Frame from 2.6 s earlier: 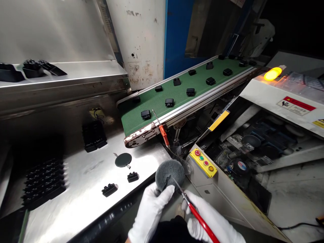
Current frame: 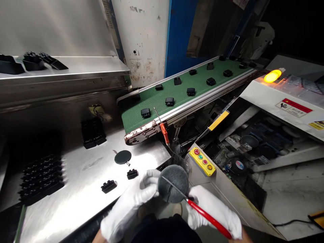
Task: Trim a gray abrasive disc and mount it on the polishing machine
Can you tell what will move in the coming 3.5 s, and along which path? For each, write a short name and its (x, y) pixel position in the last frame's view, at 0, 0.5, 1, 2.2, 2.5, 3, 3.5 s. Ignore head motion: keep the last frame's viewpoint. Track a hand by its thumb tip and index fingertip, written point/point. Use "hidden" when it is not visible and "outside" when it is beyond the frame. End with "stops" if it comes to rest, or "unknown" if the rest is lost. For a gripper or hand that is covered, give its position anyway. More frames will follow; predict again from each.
red-handled scissors: (195, 206) (186, 203) (186, 200) (178, 199) (191, 180) (205, 165) (201, 166)
worn gray abrasive disc: (173, 184) (159, 165) (167, 174) (168, 177) (183, 159) (196, 152) (187, 153)
left hand: (164, 188)/(167, 179) (160, 173)/(157, 166) (171, 182)/(169, 173) (177, 175)/(170, 182) (189, 155)/(186, 160) (197, 149)/(193, 150) (194, 151)/(192, 152)
right hand: (184, 221)/(179, 209) (182, 190)/(177, 194) (171, 218)/(173, 201) (179, 203)/(174, 188) (192, 184)/(187, 171) (203, 172)/(205, 167) (198, 174)/(199, 167)

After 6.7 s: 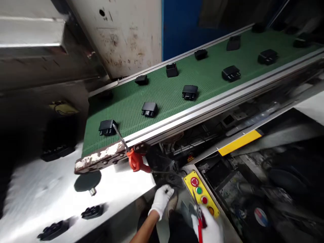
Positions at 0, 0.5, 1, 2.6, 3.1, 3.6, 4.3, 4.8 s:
red-handled scissors: (199, 217) (188, 226) (175, 184) (132, 181) (132, 181) hidden hidden hidden
dark gray abrasive disc: (88, 180) (88, 180) (88, 180) (78, 188) (103, 197) outside outside outside
right hand: (196, 215)/(197, 207) (191, 226)/(187, 217) (176, 182)/(177, 178) (35, 202)/(53, 186) (63, 236)/(92, 212) outside outside outside

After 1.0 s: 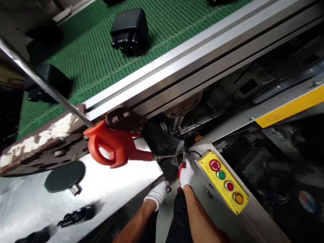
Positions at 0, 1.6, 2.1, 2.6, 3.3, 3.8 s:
red-handled scissors: (182, 166) (126, 173) (126, 173) hidden hidden hidden
dark gray abrasive disc: (65, 176) (72, 177) (94, 187) outside outside outside
right hand: (183, 164)/(184, 160) outside unknown

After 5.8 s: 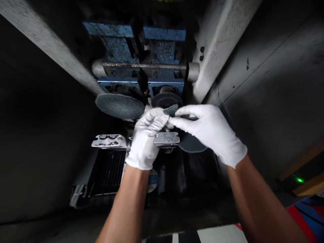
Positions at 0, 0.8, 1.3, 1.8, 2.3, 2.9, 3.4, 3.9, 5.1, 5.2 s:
dark gray abrasive disc: (192, 139) (187, 134) (185, 136) (186, 136) (186, 137) (186, 136) (213, 141) (165, 120) (166, 108) (166, 108)
left hand: (167, 116)/(167, 115) (166, 109)/(161, 110) (166, 109)/(161, 109) (166, 108)/(161, 110) (166, 108)/(160, 110) (166, 108)/(157, 126) (162, 116)/(168, 122) (163, 120)/(164, 116) (157, 112)/(154, 114) (158, 112)/(153, 114)
right hand: (172, 119)/(171, 115) (171, 110)/(172, 112) (172, 110)/(173, 113) (172, 110)/(174, 114) (172, 110)/(174, 114) (171, 111)/(175, 111) (225, 120)/(211, 126) (174, 114)/(174, 109) (173, 109)/(180, 103) (174, 109)/(182, 103)

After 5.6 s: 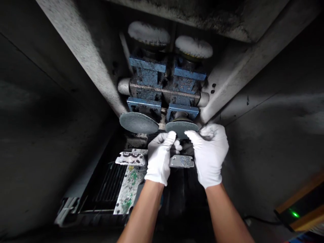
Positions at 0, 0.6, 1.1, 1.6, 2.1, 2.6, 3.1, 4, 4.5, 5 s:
dark gray abrasive disc: (182, 129) (177, 123) (178, 122) (178, 123) (184, 120) (182, 120) (180, 127) (183, 124) (184, 123) (182, 126)
right hand: (188, 130)/(202, 133) (165, 125)/(165, 142) (171, 132)/(163, 134) (166, 121)/(166, 136) (176, 133)/(167, 142) (174, 131)/(169, 137) (186, 132)/(184, 130) (188, 135)/(196, 145) (191, 124)/(199, 136) (185, 134)/(191, 136)

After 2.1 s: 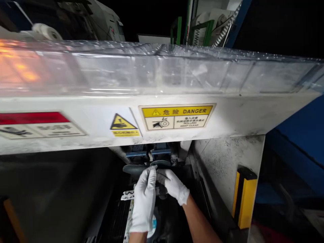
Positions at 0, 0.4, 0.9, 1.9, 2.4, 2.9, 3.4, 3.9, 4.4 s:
left hand: (155, 172)/(156, 169) (153, 176)/(153, 171) (154, 166)/(165, 167) (164, 172)/(161, 173) (162, 167)/(164, 174) (159, 166)/(161, 169) (161, 169)/(159, 171) (158, 168)/(155, 173) (161, 171)/(159, 168)
right hand: (156, 175)/(153, 181) (155, 174)/(154, 177) (166, 170)/(167, 166) (164, 174)/(174, 178) (168, 164)/(176, 170) (167, 170)/(173, 170) (165, 171)/(171, 180) (165, 171)/(173, 176) (167, 167)/(175, 174)

